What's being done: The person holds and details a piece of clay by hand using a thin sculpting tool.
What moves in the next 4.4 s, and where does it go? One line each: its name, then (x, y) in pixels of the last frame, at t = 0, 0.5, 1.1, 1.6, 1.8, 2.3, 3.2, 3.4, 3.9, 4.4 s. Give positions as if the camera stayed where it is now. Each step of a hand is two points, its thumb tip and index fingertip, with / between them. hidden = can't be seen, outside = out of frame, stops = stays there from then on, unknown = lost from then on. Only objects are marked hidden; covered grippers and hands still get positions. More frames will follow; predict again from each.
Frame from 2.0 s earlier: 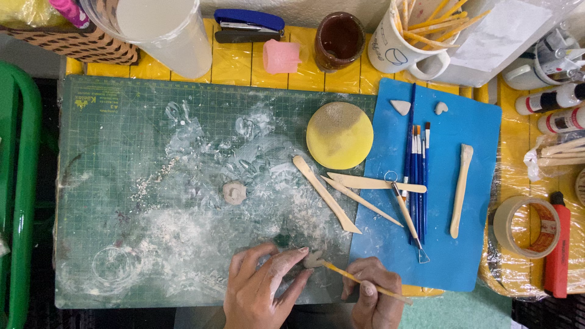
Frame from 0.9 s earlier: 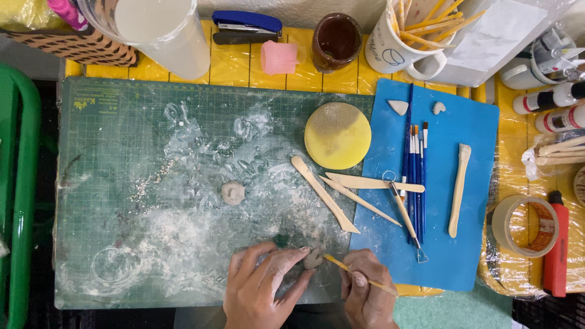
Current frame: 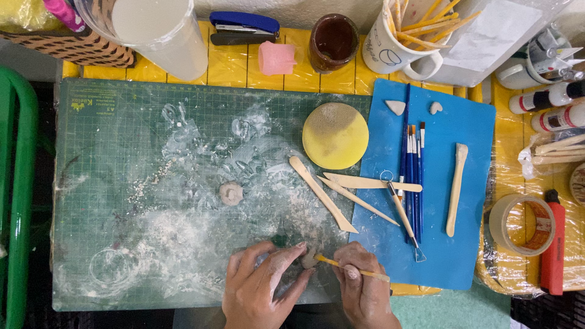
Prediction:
thin yellow sculpting tool: (351, 268) (348, 248) (354, 246) (357, 267) (351, 268) (359, 262) (361, 256) (353, 255) (351, 250) (342, 261)
right hand: (351, 266)/(345, 259) (336, 244)/(339, 242) (349, 240)/(344, 238) (351, 257)/(353, 260) (341, 257)/(349, 261) (358, 255)/(358, 254) (358, 251)/(350, 248) (355, 249)/(347, 248) (354, 245)/(342, 245) (337, 256)/(335, 255)

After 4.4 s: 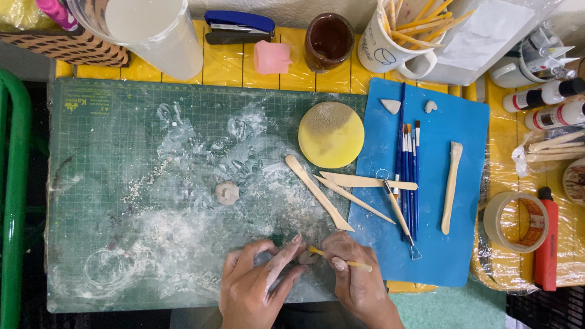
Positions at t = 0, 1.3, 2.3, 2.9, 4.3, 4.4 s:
thin yellow sculpting tool: (339, 260) (337, 264) (337, 265) (368, 263) (329, 298) (328, 298)
left hand: (302, 271)/(296, 235) (302, 271)/(302, 238) (301, 271)/(302, 238) (300, 281)/(301, 250) (302, 269)/(296, 263) (303, 269)/(297, 264)
right hand: (334, 255)/(332, 253) (327, 261)/(327, 259) (334, 262)/(330, 263) (372, 263)/(362, 256) (326, 298)/(332, 297) (323, 296)/(330, 297)

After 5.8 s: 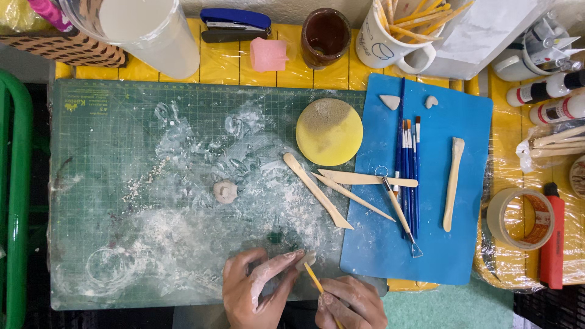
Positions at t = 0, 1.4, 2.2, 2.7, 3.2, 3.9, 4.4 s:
thin yellow sculpting tool: (324, 295) (314, 297) (321, 295) (314, 297) (322, 297) (324, 301) (376, 286)
left hand: (301, 266)/(288, 251) (298, 268)/(287, 245) (298, 268)/(291, 249) (295, 266)/(286, 244) (298, 269)/(287, 244) (296, 274)/(287, 245) (307, 285)/(293, 262)
right hand: (316, 294)/(330, 290) (302, 296)/(316, 298) (310, 290)/(326, 289) (302, 291)/(316, 296) (315, 291)/(327, 293) (318, 298)/(330, 301) (366, 281)/(376, 281)

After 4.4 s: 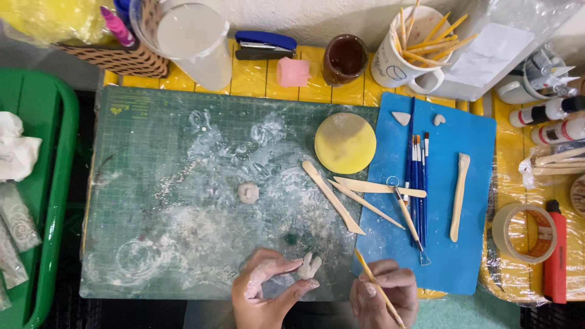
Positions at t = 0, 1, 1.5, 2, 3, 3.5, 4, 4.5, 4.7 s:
small gray two-pronged clay piece: (309, 266) (320, 303) (312, 287) (313, 251) (302, 243) (296, 241) stops
thin yellow sculpting tool: (378, 288) (310, 136) (359, 176) (368, 260) (360, 264) (350, 272) (353, 271) stops
left hand: (310, 285)/(296, 263) (310, 309)/(309, 296) (304, 298)/(307, 276) (307, 266)/(312, 248) (299, 258)/(300, 239) (291, 255)/(293, 233) (292, 258)/(296, 240) stops
right hand: (369, 283)/(379, 283) (299, 139)/(307, 135) (372, 165)/(364, 172) (365, 258)/(359, 252) (339, 251)/(344, 250) (333, 259)/(340, 258) (335, 257)/(344, 256) (332, 256)/(341, 257) (338, 259)/(346, 258)

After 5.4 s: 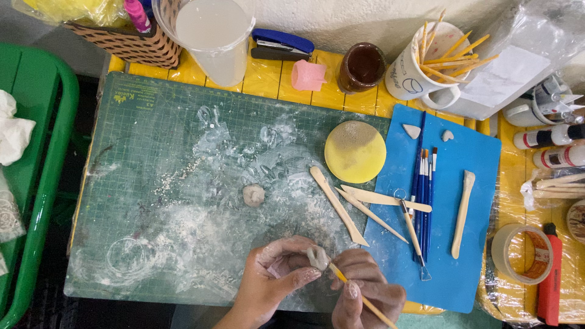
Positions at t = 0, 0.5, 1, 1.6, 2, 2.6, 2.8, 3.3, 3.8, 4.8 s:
thin yellow sculpting tool: (363, 299) (355, 297) (340, 300) (377, 294) (374, 289) (396, 281) (389, 274) (392, 275) (388, 276) (361, 303)
left hand: (313, 271)/(314, 254) (310, 275)/(312, 250) (309, 272)/(312, 253) (318, 271)/(316, 254) (322, 267)/(320, 244) (319, 264)/(315, 232) (318, 267)/(316, 246) (320, 270)/(317, 251) (318, 269)/(318, 249) (306, 267)/(313, 253)
right hand: (353, 280)/(364, 284) (349, 287)/(360, 287) (339, 290)/(345, 293) (366, 301)/(353, 293) (364, 286)/(352, 291) (421, 295)/(381, 264) (382, 259)/(378, 247) (366, 264)/(373, 261) (361, 263)/(369, 259) (352, 293)/(360, 286)

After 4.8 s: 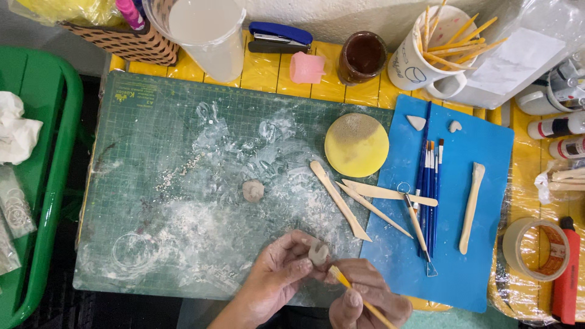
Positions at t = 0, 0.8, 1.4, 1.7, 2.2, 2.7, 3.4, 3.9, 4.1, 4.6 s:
small gray two-pronged clay piece: (318, 253) (325, 258) (317, 250) (316, 264) (320, 269) (319, 271) (320, 265) (323, 272) (323, 275) (323, 279)
thin yellow sculpting tool: (363, 301) (391, 273) (372, 295) (375, 301) (373, 305) (374, 308) (386, 303) (395, 299) (364, 310) (352, 313)
left hand: (308, 263)/(316, 248) (321, 276)/(320, 249) (304, 253)/(328, 246) (306, 264)/(325, 270) (311, 272)/(333, 263) (305, 270)/(332, 269) (305, 267)/(335, 264) (312, 274)/(342, 264) (311, 276)/(340, 270) (316, 278)/(337, 280)
right hand: (354, 290)/(362, 283) (383, 263)/(377, 256) (328, 276)/(368, 283) (322, 289)/(371, 290) (314, 279)/(366, 287) (312, 282)/(365, 295) (346, 274)/(375, 292) (423, 325)/(386, 293) (355, 308)/(376, 307) (339, 303)/(359, 312)

